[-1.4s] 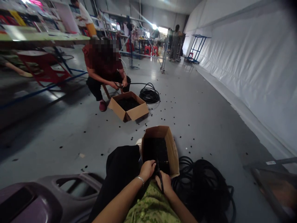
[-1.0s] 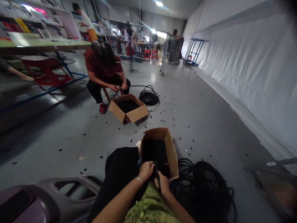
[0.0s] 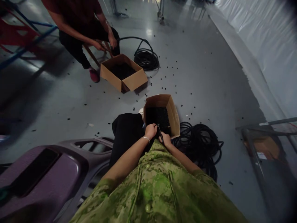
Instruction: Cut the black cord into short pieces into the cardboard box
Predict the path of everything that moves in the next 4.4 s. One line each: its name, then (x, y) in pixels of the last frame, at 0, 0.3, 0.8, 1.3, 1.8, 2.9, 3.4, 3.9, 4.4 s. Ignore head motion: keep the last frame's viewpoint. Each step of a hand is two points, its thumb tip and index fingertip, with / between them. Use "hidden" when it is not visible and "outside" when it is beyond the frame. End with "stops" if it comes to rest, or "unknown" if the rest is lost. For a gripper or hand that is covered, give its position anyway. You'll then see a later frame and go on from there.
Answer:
black-handled scissors: (160, 132) (160, 133) (163, 134) (164, 135) (164, 139) (162, 134) stops
long black cord: (158, 128) (157, 130) (159, 129) (156, 124) (148, 123) (158, 128) stops
left hand: (157, 126)/(157, 126) (156, 126)/(157, 128) (158, 126)/(158, 125) (154, 118)/(155, 119) (143, 106)/(146, 107) (156, 125)/(157, 125) stops
right hand: (160, 136)/(159, 135) (160, 136)/(159, 135) (161, 136)/(159, 134) (162, 139)/(160, 135) (162, 142)/(160, 139) (159, 138)/(158, 134) stops

